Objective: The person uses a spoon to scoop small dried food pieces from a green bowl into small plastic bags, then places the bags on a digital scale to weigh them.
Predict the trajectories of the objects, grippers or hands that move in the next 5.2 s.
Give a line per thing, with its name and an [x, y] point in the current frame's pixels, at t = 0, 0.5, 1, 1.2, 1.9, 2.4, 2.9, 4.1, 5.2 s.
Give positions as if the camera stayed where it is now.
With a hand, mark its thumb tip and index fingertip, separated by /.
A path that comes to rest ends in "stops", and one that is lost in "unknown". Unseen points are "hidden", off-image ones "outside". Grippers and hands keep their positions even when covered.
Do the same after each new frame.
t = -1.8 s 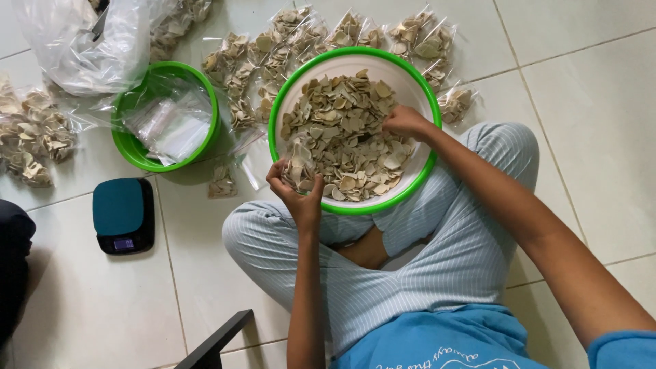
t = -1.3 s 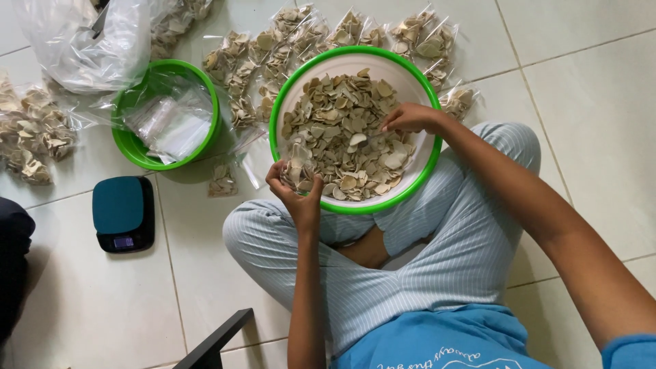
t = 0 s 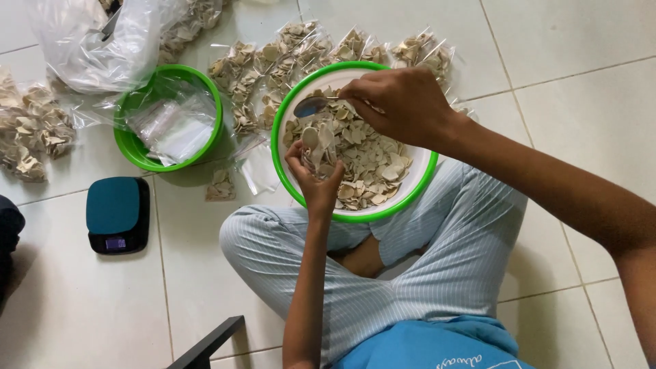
metal spoon: [322, 104] [333, 166] [326, 196] [325, 196] [328, 198] [328, 197] [327, 196] [330, 196] hidden
small clear plastic bag of dried pieces: [320, 152] [189, 182] [123, 201] [119, 203] [115, 198] [113, 208] [113, 200] [350, 37] [402, 35]
left hand: [339, 161]/[303, 143] [212, 168]/[166, 184] [147, 201]/[108, 213] [140, 204]/[104, 213] [136, 188]/[84, 206] [140, 182]/[101, 182] [131, 191]/[97, 196] [355, 53]/[339, 20] [440, 45]/[438, 20]
right hand: [345, 98]/[342, 98] [356, 170]/[349, 167] [343, 204]/[343, 200] [345, 205]/[343, 199] [350, 203]/[344, 198] [349, 202]/[343, 198] [348, 201]/[342, 198] [349, 205]/[343, 198] [349, 208]/[349, 204]

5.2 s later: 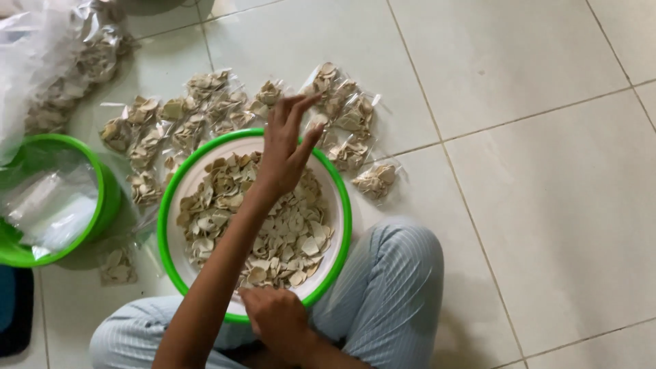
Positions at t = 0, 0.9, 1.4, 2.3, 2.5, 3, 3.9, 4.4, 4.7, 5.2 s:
metal spoon: hidden [241, 272] [275, 260] [291, 200] [281, 204] [160, 214] [79, 260] [214, 274] [198, 289] [246, 247]
small clear plastic bag: hidden [177, 242] [156, 243] [252, 248] [248, 249] [136, 287] [112, 327] [152, 327] [187, 312] [217, 311]
left hand: [323, 127]/[322, 96] [176, 236]/[170, 237] [133, 230]/[136, 234] [241, 250]/[234, 247] [248, 249]/[239, 251] [131, 327]/[132, 324] [110, 353]/[109, 361] [160, 321]/[141, 335] [207, 307]/[182, 311] [210, 291]/[213, 294]
right hand: [248, 301]/[248, 296] [260, 290]/[253, 282] [275, 275]/[277, 286] [271, 225]/[275, 227] [264, 236]/[268, 225] [148, 257]/[154, 241] [89, 287]/[92, 272] [165, 353]/[210, 340] [177, 345]/[221, 330] [208, 339]/[244, 298]

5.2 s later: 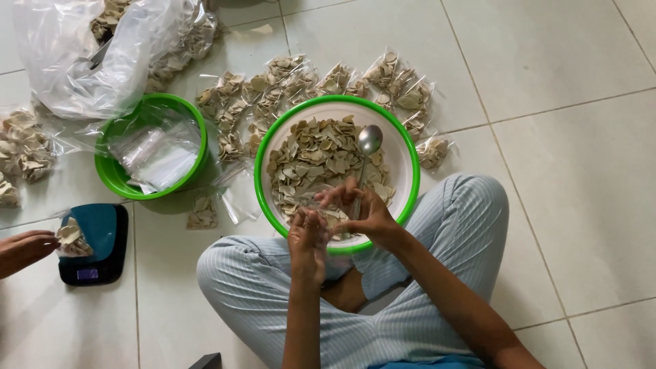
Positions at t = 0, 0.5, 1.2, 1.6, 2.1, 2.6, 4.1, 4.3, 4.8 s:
metal spoon: [366, 157] [366, 168] [373, 176] [358, 185] [362, 162] [360, 168] [334, 170] [328, 155] [353, 208]
small clear plastic bag: [325, 220] [325, 243] [328, 218] [333, 215] [293, 216] [306, 219] [315, 198] [310, 197] [299, 201]
left hand: [312, 211]/[311, 218] [327, 208]/[330, 204] [294, 219]/[321, 196] [312, 199]/[326, 209] [271, 211]/[276, 222] [288, 213]/[290, 223] [297, 196]/[303, 201] [297, 194]/[305, 197] [285, 201]/[291, 206]
right hand: [331, 228]/[358, 201] [339, 234]/[354, 205] [333, 231]/[356, 215] [333, 230]/[336, 228] [365, 169]/[365, 166] [378, 180]/[370, 175] [347, 166]/[338, 167] [350, 154]/[341, 152] [363, 211]/[355, 211]

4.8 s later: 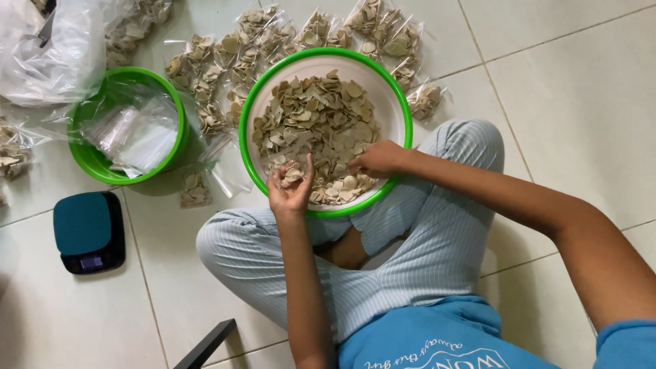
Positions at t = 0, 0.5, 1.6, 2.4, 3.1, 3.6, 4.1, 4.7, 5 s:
metal spoon: [348, 170] [354, 168] [351, 164] [357, 158] [327, 106] [315, 92] [361, 120] [362, 170] [353, 163]
small clear plastic bag: [290, 169] [291, 168] [295, 167] [294, 164] [308, 156] [309, 151] [305, 158] [293, 150] [286, 149]
left hand: [275, 171]/[282, 176] [279, 169]/[289, 170] [281, 168]/[294, 159] [277, 168]/[294, 159] [285, 163]/[298, 164] [287, 162]/[304, 148] [301, 177]/[304, 164] [280, 166]/[288, 143] [276, 165]/[277, 148]
right hand: [359, 172]/[351, 174] [365, 159]/[357, 163] [371, 161]/[356, 157] [371, 146]/[361, 155] [351, 88]/[341, 100] [342, 96]/[334, 88] [382, 118]/[379, 119] [364, 166]/[359, 172] [363, 155]/[354, 161]

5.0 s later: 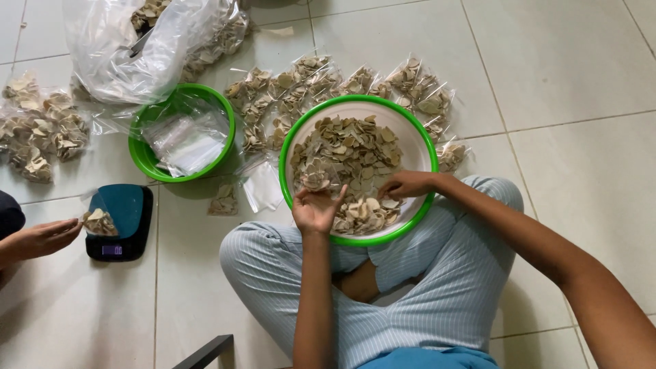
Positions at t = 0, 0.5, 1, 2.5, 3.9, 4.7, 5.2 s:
metal spoon: [377, 202] [378, 161] [370, 133] [376, 208] [358, 117] [328, 162] [306, 214]
small clear plastic bag: [317, 178] [316, 176] [317, 173] [312, 165] [327, 168] [260, 176] [117, 211]
left hand: [304, 192]/[308, 177] [303, 190]/[300, 176] [308, 188]/[309, 182] [313, 175]/[305, 164] [319, 177]/[317, 164] [248, 183]/[241, 183] [96, 212]/[96, 216]
right hand: [388, 196]/[378, 200] [398, 149]/[386, 150] [390, 123]/[378, 127] [385, 204]/[377, 207] [370, 148]/[370, 139] [328, 187]/[323, 181] [316, 222]/[312, 220]

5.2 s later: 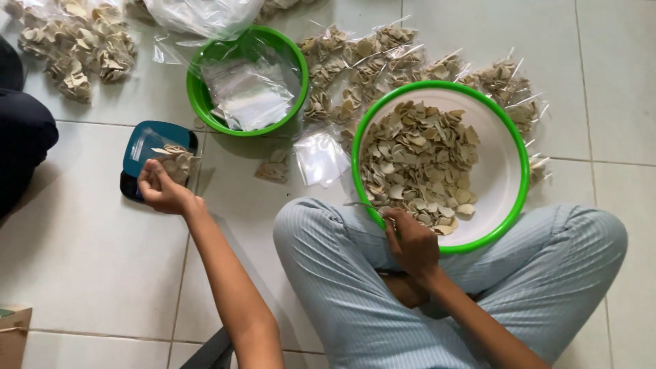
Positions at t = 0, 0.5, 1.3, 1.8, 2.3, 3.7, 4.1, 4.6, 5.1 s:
metal spoon: [377, 210] [373, 200] [371, 200] [376, 204] [374, 204] [422, 199] [416, 192] [471, 145] [469, 145]
small clear plastic bag: [171, 160] [162, 155] [149, 143] [153, 148] [151, 147] [391, 179] [395, 181] [412, 176] [381, 167]
left hand: [151, 157]/[149, 161] [137, 150]/[131, 149] [158, 126]/[142, 128] [170, 134]/[124, 169] [170, 153]/[149, 157] [407, 183]/[373, 164] [414, 190]/[377, 165] [430, 189]/[400, 158] [402, 176]/[364, 147]
right hand: [387, 221]/[383, 218] [391, 217]/[390, 216] [388, 217]/[386, 217] [392, 221]/[388, 216] [392, 220]/[389, 216] [442, 198]/[432, 198] [442, 194]/[432, 192] [503, 151]/[490, 147] [496, 180]/[478, 158]

